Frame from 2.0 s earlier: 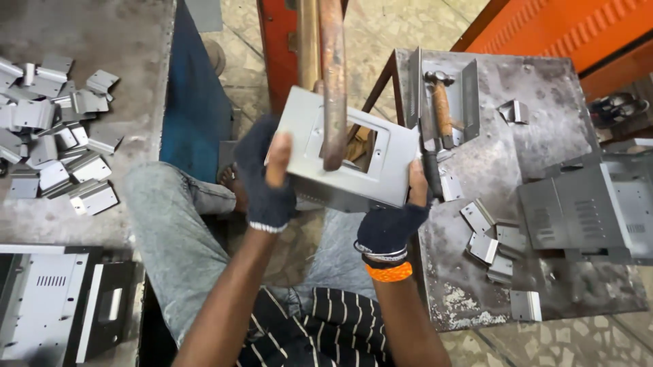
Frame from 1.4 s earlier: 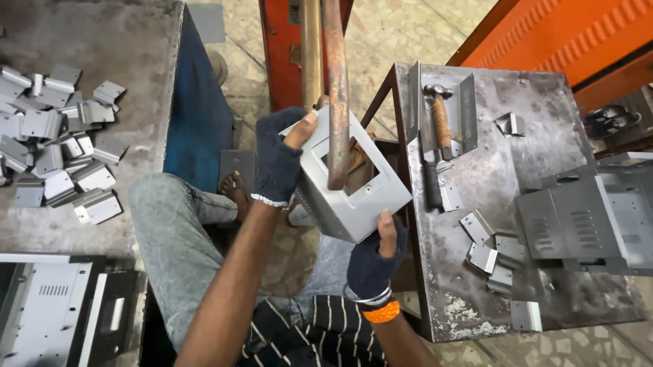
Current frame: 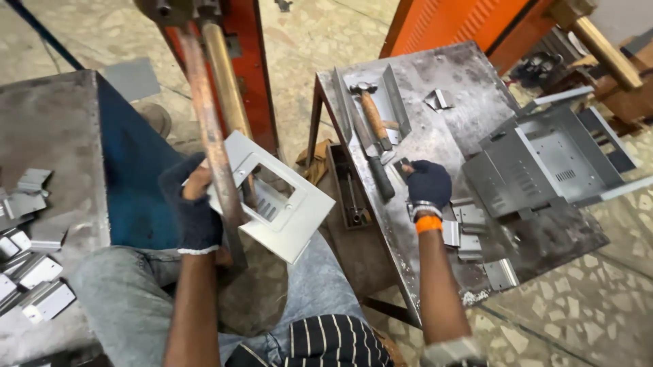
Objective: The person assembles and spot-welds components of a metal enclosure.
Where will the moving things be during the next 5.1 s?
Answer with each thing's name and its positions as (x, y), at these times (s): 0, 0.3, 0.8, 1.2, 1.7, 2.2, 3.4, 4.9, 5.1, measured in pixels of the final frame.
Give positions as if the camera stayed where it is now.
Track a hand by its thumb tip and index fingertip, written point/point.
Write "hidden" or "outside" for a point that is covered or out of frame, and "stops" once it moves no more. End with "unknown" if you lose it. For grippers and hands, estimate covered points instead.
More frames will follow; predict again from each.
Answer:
grey metal enclosure with rectangular cutout: (271, 197) (267, 196) (277, 197) (254, 194) (270, 198) (279, 215) (284, 209) (286, 195) (291, 194)
small bent metal bracket: (402, 169) (369, 177) (288, 196) (283, 196) (278, 196) (261, 208) (265, 205) (268, 197) (275, 199)
left hand: (210, 166)/(221, 173) (207, 162)/(221, 167) (206, 155)/(218, 167) (197, 144)/(208, 159) (212, 151)/(221, 160) (232, 174)/(245, 167) (232, 170)/(232, 177) (223, 159)/(236, 165) (225, 171)/(230, 168)
right hand: (404, 167)/(413, 167) (343, 172)/(315, 173) (305, 194)/(287, 187) (293, 189)/(272, 180) (306, 207)/(294, 194) (271, 216)/(265, 205) (277, 227)/(273, 213) (284, 206)/(281, 201) (291, 195)/(296, 193)

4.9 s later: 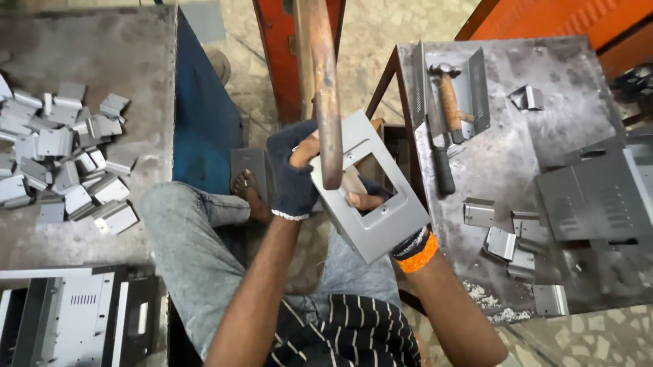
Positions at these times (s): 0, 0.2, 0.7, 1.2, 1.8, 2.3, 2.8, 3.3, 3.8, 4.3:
grey metal enclosure with rectangular cutout: (367, 187) (372, 189) (307, 186) (314, 171) (311, 170) (328, 175) (327, 180) (376, 238) (292, 336) outside
small bent metal bracket: (352, 186) (356, 187) (305, 186) hidden hidden (330, 179) (356, 209) (379, 236) (300, 314) outside
left hand: (321, 138)/(328, 146) (322, 152)/(323, 149) (245, 166)/(250, 158) (316, 208)/(313, 196) (326, 216)/(319, 194) (334, 218)/(316, 188) (334, 217)/(316, 197) (290, 214)/(293, 190) (244, 255)/(258, 252) outside
right hand: (360, 195)/(353, 188) (368, 185)/(369, 183) (370, 169)/(357, 149) (364, 154)/(344, 149) (369, 153)/(350, 149) (379, 158)/(363, 147) (383, 157)/(369, 148) (450, 213)/(441, 198) (295, 260)/(292, 242) (76, 346)/(37, 315)

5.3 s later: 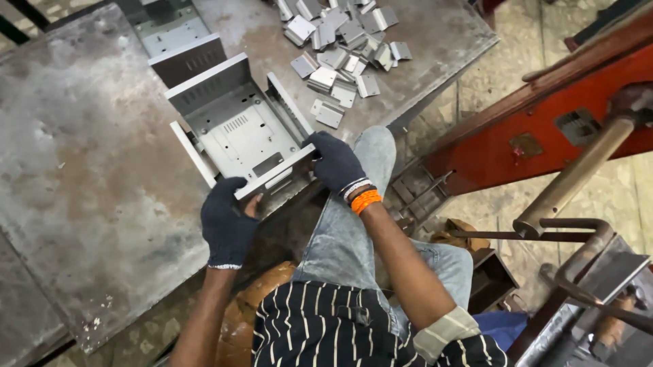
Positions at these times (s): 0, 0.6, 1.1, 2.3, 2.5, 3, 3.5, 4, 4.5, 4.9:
grey metal enclosure with rectangular cutout: (243, 133) (314, 166) hidden hidden hidden hidden hidden hidden hidden hidden
small bent metal bracket: (278, 179) (320, 201) hidden hidden hidden hidden hidden hidden hidden hidden
grey metal enclosure with rectangular cutout: outside outside outside outside outside outside outside outside outside (621, 322)
left hand: (258, 195)/(242, 183) (431, 189)/(428, 174) outside outside outside (610, 366)/outside (574, 254)/(574, 282) (638, 213)/(612, 241) (610, 240)/(584, 242) (585, 223)/(565, 222)
right hand: (309, 166)/(306, 145) (422, 194)/(428, 183) outside outside outside outside outside outside/(628, 345) outside/(564, 366) outside

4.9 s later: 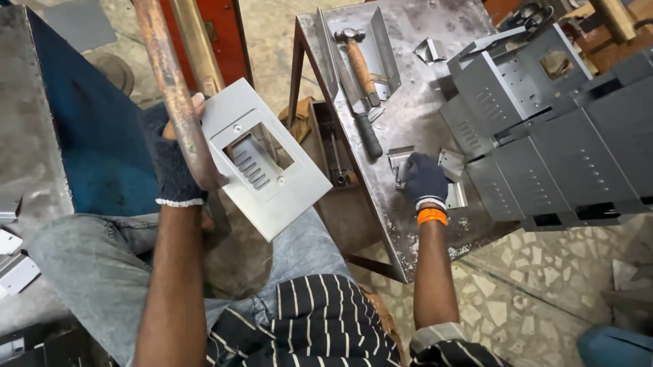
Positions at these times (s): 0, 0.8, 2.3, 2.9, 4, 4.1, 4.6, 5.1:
grey metal enclosure with rectangular cutout: (263, 158) (242, 171) (261, 161) (258, 159) (262, 162) (255, 152) (222, 144) (145, 144)
small bent metal bracket: (404, 173) (266, 162) (258, 179) (266, 183) (280, 184) (274, 168) (264, 157) hidden
left hand: (197, 101)/(196, 115) (194, 110)/(206, 123) (215, 143)/(218, 132) (206, 130)/(211, 142) (214, 126)/(214, 128) (205, 120)/(209, 119) (167, 146)/(185, 156) (204, 207)/(155, 142)
right hand: (412, 168)/(412, 154) (290, 154)/(281, 148) (251, 187)/(246, 180) (251, 188)/(248, 183) (261, 175)/(256, 164) (262, 176)/(256, 162) (354, 136)/(305, 130) (241, 130)/(225, 126)

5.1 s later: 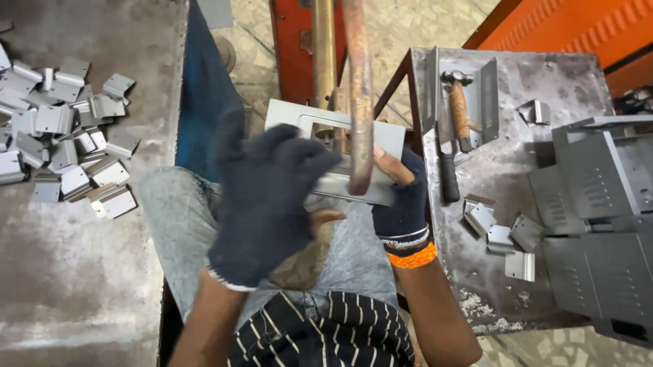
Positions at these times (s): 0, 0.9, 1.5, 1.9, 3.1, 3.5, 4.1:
grey metal enclosure with rectangular cutout: (337, 151) (315, 150) (338, 151) (344, 153) (353, 329) (269, 355) outside
small bent metal bracket: hidden hidden (339, 159) (345, 160) (354, 312) (278, 333) outside
left hand: (343, 214)/(330, 148) (344, 205)/(335, 186) (345, 197)/(328, 166) (358, 203)/(340, 170) (309, 210)/(318, 211) (258, 215)/(275, 217) outside
right hand: (382, 152)/(364, 143) (371, 165)/(363, 165) (395, 147)/(380, 141) (384, 170)/(396, 149) (420, 280)/(428, 269) (377, 301)/(382, 284) outside

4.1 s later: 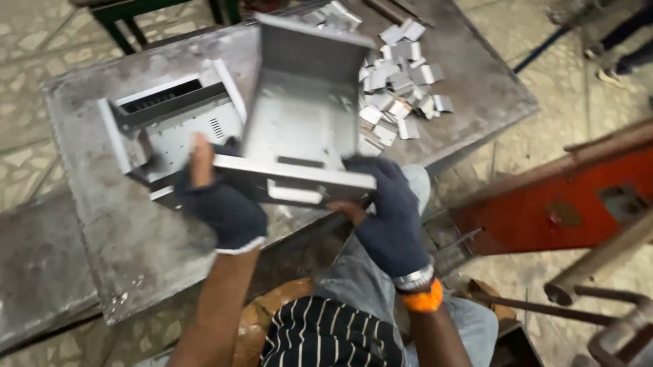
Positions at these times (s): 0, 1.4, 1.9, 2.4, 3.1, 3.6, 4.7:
grey metal enclosure with rectangular cutout: (301, 127) (171, 119) (181, 113) (185, 116) (199, 128) (199, 128) hidden
small bent metal bracket: (296, 192) (192, 165) (203, 156) (212, 158) (232, 174) (232, 174) hidden
left hand: (193, 142)/(215, 163) (145, 199)/(158, 187) (155, 187)/(177, 185) (182, 209)/(201, 201) (200, 217)/(214, 210) (317, 163)/(326, 159) outside
right hand: (332, 205)/(346, 168) (239, 177)/(243, 161) (255, 168)/(257, 162) (254, 185)/(258, 163) (278, 196)/(276, 173) (354, 176)/(360, 157) outside

